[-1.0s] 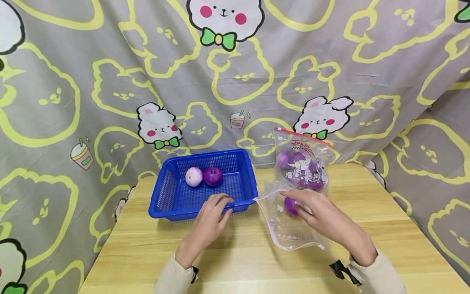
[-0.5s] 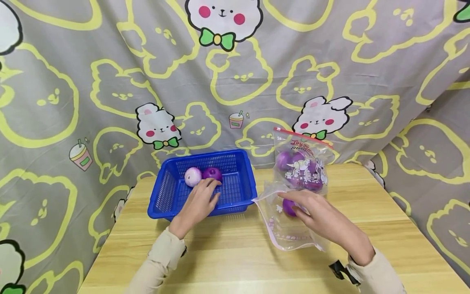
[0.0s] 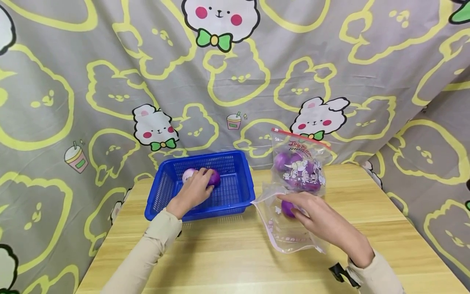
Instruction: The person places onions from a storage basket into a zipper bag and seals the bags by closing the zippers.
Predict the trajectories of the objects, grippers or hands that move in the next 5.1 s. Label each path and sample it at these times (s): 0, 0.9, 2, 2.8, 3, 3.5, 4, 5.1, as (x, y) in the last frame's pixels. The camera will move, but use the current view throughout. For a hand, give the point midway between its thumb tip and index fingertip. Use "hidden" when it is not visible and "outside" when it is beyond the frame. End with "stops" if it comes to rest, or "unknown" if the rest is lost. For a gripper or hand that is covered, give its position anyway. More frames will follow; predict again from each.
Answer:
left hand: (214, 180) (213, 175) (213, 180) (212, 186) (212, 184) (218, 182) stops
right hand: (288, 205) (286, 206) (280, 209) (282, 210) (281, 210) (280, 211) (280, 212) (284, 212)

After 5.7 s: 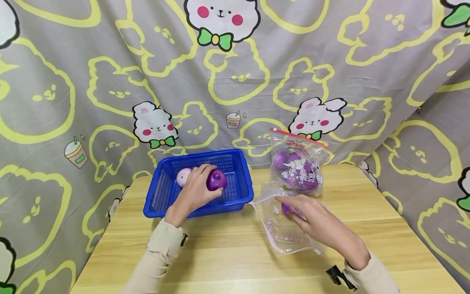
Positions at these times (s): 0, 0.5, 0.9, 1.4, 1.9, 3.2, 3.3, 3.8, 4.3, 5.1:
dark purple onion: (216, 180) (221, 188) (220, 193) (222, 196) (241, 203) (270, 224) (268, 222) (270, 228) (274, 224) (275, 216)
clear bag with pink zipper: (286, 220) (286, 221) (285, 220) (284, 219) (285, 216) (277, 217) stops
left hand: (220, 180) (223, 187) (222, 193) (224, 197) (244, 206) (275, 228) (274, 226) (276, 232) stops
right hand: (283, 208) (281, 208) (280, 206) (281, 204) (284, 197) (277, 202) (277, 202) (272, 205) (276, 204) (277, 204)

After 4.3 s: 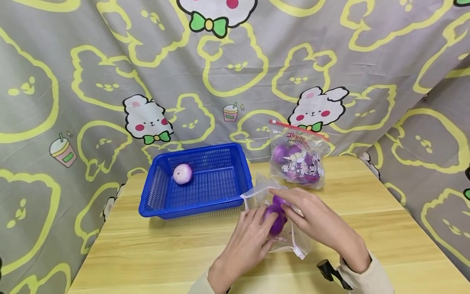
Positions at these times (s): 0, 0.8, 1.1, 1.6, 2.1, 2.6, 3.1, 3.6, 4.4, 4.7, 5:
dark purple onion: (275, 220) (276, 211) (279, 211) (283, 211) stops
clear bag with pink zipper: (277, 217) (278, 217) (280, 218) (279, 219) (280, 219) (282, 218) (285, 218) stops
left hand: (277, 230) (279, 232) (277, 228) (247, 204) (226, 194) (211, 187) (198, 181) (191, 177) (188, 168) stops
right hand: (278, 200) (279, 200) (280, 201) (280, 201) (280, 200) (282, 200) (284, 201) stops

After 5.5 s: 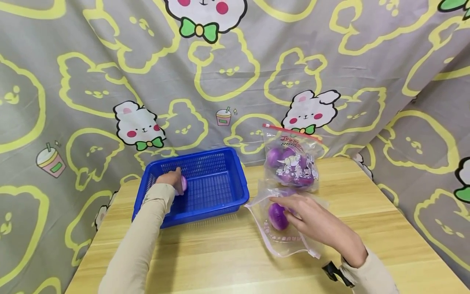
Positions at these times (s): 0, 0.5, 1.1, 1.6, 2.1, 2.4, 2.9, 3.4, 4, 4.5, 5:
pale purple and white onion: (180, 184) (179, 175) (187, 175) (186, 178) (188, 182) (191, 183) (196, 183) (206, 190) (219, 198) (254, 212) (284, 222)
left hand: (178, 182) (181, 174) (189, 171) (189, 175) (191, 179) (195, 180) (200, 181) (208, 191) (222, 198) (258, 212) (285, 226)
right hand: (279, 207) (280, 206) (284, 205) (282, 206) (282, 208) (283, 208) (283, 207) (283, 205) (282, 203) (282, 198) (281, 196)

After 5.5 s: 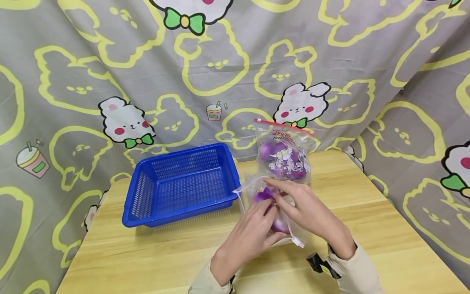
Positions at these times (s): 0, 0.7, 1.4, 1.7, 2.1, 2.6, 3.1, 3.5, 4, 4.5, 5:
dark purple onion: (262, 198) (262, 198) (268, 225) (258, 225) (252, 224) (242, 236) (244, 210) (257, 214) hidden hidden hidden
pale purple and white onion: (280, 224) (292, 219) (297, 222) (288, 220) (286, 218) (278, 231) (272, 198) (282, 194) (281, 222) (282, 224) (278, 222)
clear bag with pink zipper: (270, 210) (284, 216) (288, 214) (279, 209) (271, 205) (259, 219) (256, 192) (265, 192) (246, 212) (248, 217) (249, 217)
left hand: (285, 221) (254, 204) (251, 206) (239, 197) (229, 192) (215, 187) (213, 188) (226, 193) (282, 212) (283, 221) (275, 217)
right hand: (269, 188) (286, 189) (318, 196) (327, 194) (323, 175) (311, 174) (301, 155) (304, 164) (283, 212) (283, 222) (291, 220)

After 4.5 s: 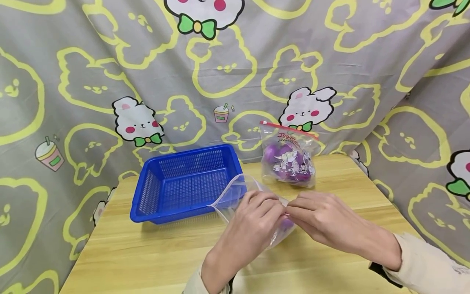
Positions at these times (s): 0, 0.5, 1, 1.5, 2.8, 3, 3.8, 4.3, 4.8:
dark purple onion: hidden hidden hidden hidden (257, 217) (259, 216) (262, 216) (265, 215) (268, 214)
pale purple and white onion: (286, 220) (283, 218) (283, 217) (285, 215) (293, 217) (295, 218) (301, 218) (303, 217) (307, 216)
clear bag with pink zipper: (253, 212) (255, 212) (261, 213) (264, 213) (276, 213) (280, 213) (286, 211) (288, 210) (290, 207)
left hand: (288, 218) (280, 213) (276, 210) (270, 205) (260, 201) (259, 200) (251, 195) (246, 193) (237, 190)
right hand: (288, 219) (296, 216) (300, 214) (305, 211) (322, 206) (327, 205) (342, 204) (345, 202) (350, 195)

